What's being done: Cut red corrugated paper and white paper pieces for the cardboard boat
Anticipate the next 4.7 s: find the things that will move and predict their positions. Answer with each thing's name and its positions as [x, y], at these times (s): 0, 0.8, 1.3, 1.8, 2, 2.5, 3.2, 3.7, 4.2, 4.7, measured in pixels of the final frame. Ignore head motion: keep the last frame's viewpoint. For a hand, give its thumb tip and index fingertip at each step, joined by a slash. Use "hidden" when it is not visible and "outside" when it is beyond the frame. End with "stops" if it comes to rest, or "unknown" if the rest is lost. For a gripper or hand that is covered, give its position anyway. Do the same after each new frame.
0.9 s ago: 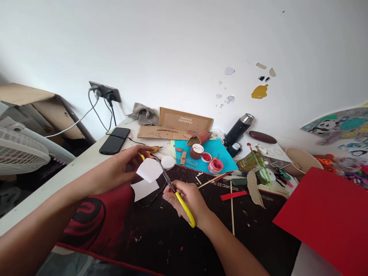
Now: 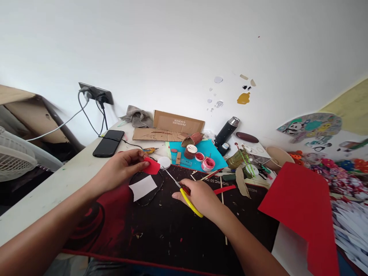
red corrugated paper cutout with white back: [151, 166] [174, 183] [186, 175] [196, 166] [195, 168] [199, 166] [193, 171] [195, 167] [190, 176] [184, 179]
brown cardboard boat: [193, 140] [193, 140] [193, 140] [193, 140] [194, 137] [181, 140] [177, 180] [182, 185] [182, 185] [180, 178]
left hand: [151, 161]/[147, 165] [177, 176]/[175, 171] [194, 162]/[193, 159] [188, 138]/[187, 134] [187, 135]/[186, 133] [178, 133]/[173, 133] [185, 161]/[187, 165] [197, 169]/[185, 171] [192, 171]/[183, 173] [177, 173]/[170, 165]
right hand: [171, 195]/[179, 192] [176, 178]/[180, 183] [192, 167]/[191, 173] [203, 162]/[201, 167] [201, 163]/[199, 169] [206, 162]/[202, 168] [200, 167]/[197, 172] [203, 165]/[199, 170] [195, 170]/[193, 173] [189, 175]/[188, 178]

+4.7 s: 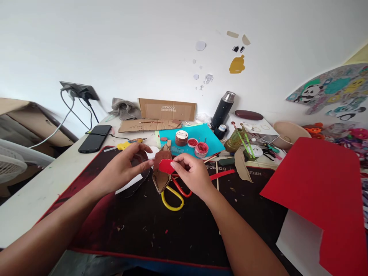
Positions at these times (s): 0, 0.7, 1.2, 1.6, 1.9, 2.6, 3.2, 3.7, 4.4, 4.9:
red corrugated paper cutout with white back: [166, 166] [160, 171] [163, 172] stops
left hand: [155, 160]/[151, 153] [163, 173]/[160, 165] [162, 171]/[158, 166] [163, 166]/[158, 165] [163, 165]/[158, 165] [163, 165]/[158, 165] [160, 167]/[157, 163] [158, 172]/[157, 165] stops
right hand: [171, 162]/[172, 165] [166, 171]/[171, 173] [168, 167]/[171, 170] [168, 167]/[173, 170] [172, 162]/[174, 166] [170, 168]/[174, 168] stops

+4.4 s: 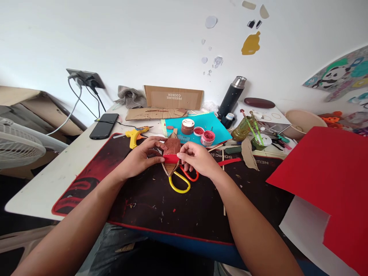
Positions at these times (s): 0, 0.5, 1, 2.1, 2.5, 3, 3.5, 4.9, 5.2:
right hand: [177, 154]/[182, 155] [179, 155]/[182, 155] [179, 154]/[182, 154] [179, 154]/[182, 154] [178, 153]/[182, 154] [178, 154]/[181, 154] [178, 154]/[181, 154] [179, 151]/[181, 154] [180, 146]/[184, 151]

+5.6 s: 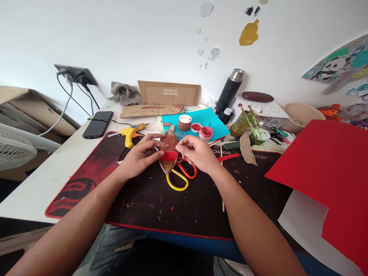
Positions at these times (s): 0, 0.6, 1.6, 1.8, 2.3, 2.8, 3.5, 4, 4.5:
red corrugated paper cutout with white back: [170, 156] [169, 156] [168, 156] [168, 156] [167, 157] [167, 157] [164, 149] stops
left hand: [166, 152]/[167, 149] [166, 152]/[167, 150] [166, 152]/[169, 149] [165, 152]/[168, 149] [164, 154]/[161, 152] [162, 153]/[160, 155] [154, 157]/[156, 159] [156, 160]/[161, 162] [156, 141]/[155, 150]

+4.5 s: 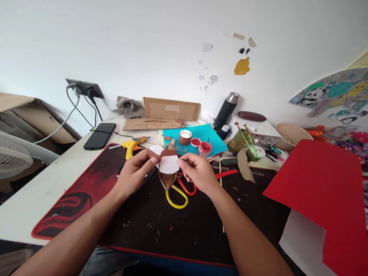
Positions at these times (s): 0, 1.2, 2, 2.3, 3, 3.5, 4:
red corrugated paper cutout with white back: [169, 165] [165, 168] [111, 163] [111, 169] [113, 168] stops
brown cardboard boat: [168, 162] [168, 162] [168, 162] [168, 164] [170, 163] [171, 162] [147, 129]
left hand: [160, 156]/[157, 165] [162, 160]/[156, 166] [112, 156]/[108, 164] [114, 161]/[104, 169] [143, 160]/[143, 149] [172, 166]/[171, 147] [138, 126]/[137, 121]

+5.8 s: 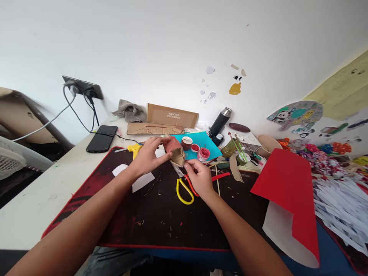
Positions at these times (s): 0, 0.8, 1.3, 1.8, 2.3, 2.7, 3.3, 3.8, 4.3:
red corrugated paper cutout with white back: [120, 170] [120, 170] [120, 170] [123, 171] [121, 172] [116, 171] [179, 161] [199, 159] [197, 155]
rectangular white paper piece: [143, 181] [143, 181] [143, 181] [143, 181] [141, 180] [140, 183] [180, 158] [195, 165] [194, 164]
brown cardboard boat: [174, 150] [185, 156] [185, 156] [183, 153] [183, 153] [183, 153] [183, 153] [183, 153] hidden
left hand: [173, 152]/[172, 142] [183, 162]/[179, 147] [125, 165]/[117, 161] [126, 174]/[122, 166] [122, 174]/[124, 164] [118, 169]/[114, 170] [180, 160]/[180, 159] [201, 157]/[193, 157] [199, 156]/[187, 150]
right hand: [186, 163]/[184, 168] [201, 158]/[198, 161] [198, 163]/[195, 165] [159, 182]/[159, 178] [144, 178]/[151, 171] [145, 177]/[149, 177] [184, 157]/[182, 162] [204, 150]/[198, 156] [196, 153]/[196, 161]

